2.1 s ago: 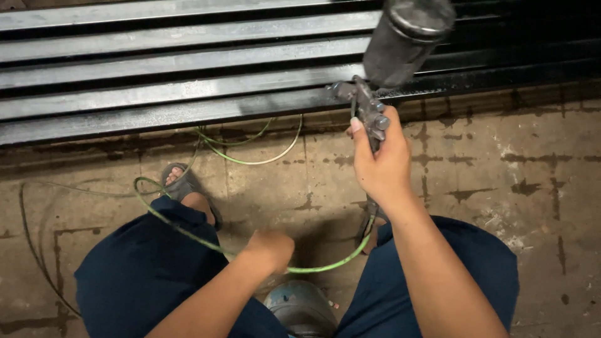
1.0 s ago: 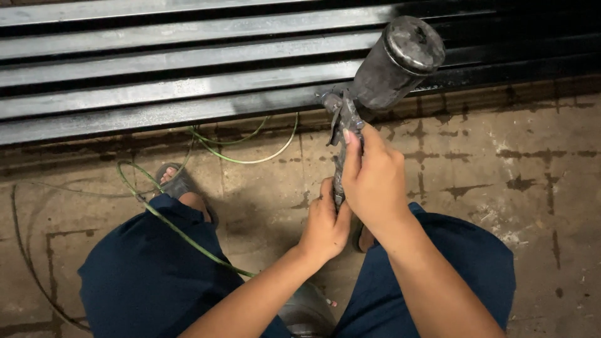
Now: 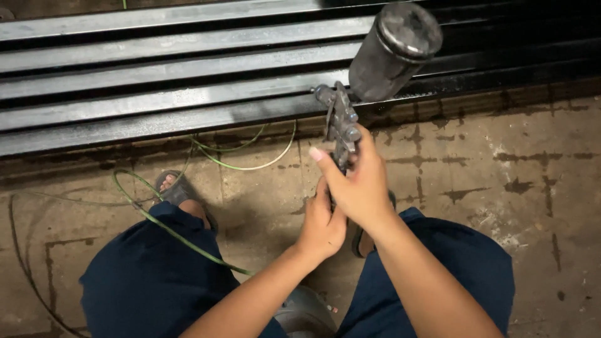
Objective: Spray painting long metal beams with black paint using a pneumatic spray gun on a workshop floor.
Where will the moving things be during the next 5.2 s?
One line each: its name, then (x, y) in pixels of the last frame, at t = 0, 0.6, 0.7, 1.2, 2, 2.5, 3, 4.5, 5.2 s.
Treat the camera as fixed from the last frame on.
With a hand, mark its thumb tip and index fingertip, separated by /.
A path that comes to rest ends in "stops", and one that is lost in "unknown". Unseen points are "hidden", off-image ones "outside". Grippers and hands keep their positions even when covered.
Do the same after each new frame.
metal spray gun with paint cup: (359, 94) (377, 100) (392, 95) (372, 95) (357, 102) (397, 95) (350, 116) (322, 129) (354, 113)
green air hose: (205, 254) (211, 254) (215, 251) (211, 259) (210, 259) (209, 259) (223, 277) (222, 276) (225, 271)
left hand: (343, 195)/(343, 186) (370, 228)/(358, 202) (370, 237)/(368, 226) (365, 265)/(353, 270) (364, 268)/(344, 276) (352, 249)/(338, 252) (224, 105)/(265, 102) (200, 108)/(274, 98) (200, 110)/(276, 99)
right hand: (318, 153)/(340, 128) (351, 124)/(343, 138) (359, 122)/(357, 131) (351, 124)/(353, 152) (337, 132)/(341, 147) (366, 122)/(356, 127) (334, 148)/(327, 166) (307, 167)/(304, 178) (321, 141)/(312, 155)

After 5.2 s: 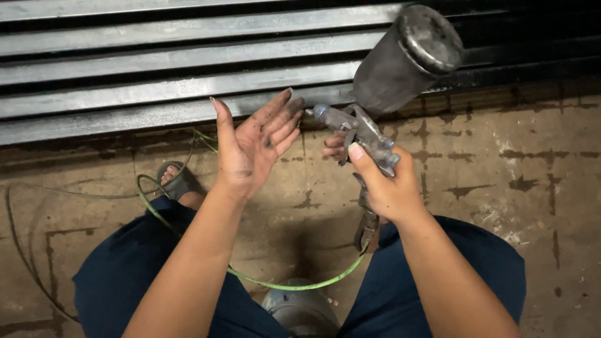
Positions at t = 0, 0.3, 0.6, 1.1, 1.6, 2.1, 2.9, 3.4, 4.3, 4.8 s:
metal spray gun with paint cup: (371, 110) (378, 106) (388, 99) (389, 98) (377, 97) (448, 94) (440, 86) (415, 86) (370, 89) (325, 90)
green air hose: (235, 272) (236, 271) (261, 278) (256, 278) (212, 263) (233, 244) (232, 237) (226, 243) (215, 251) (206, 261)
left hand: (208, 103)/(286, 92) (203, 103)/(283, 91) (305, 135)/(311, 149) (341, 207)/(330, 196) (334, 263)/(324, 251) (332, 276)/(318, 279) (331, 280)/(319, 278) (327, 284)/(314, 282) (324, 289)/(301, 290) (314, 289)/(292, 292)
right hand: (335, 139)/(325, 153) (347, 135)/(336, 145) (358, 125)/(349, 141) (361, 124)/(354, 145) (350, 128)/(340, 142) (416, 117)/(410, 137) (410, 107)/(407, 125) (388, 110)/(388, 129) (347, 118)/(349, 131) (312, 127)/(306, 131)

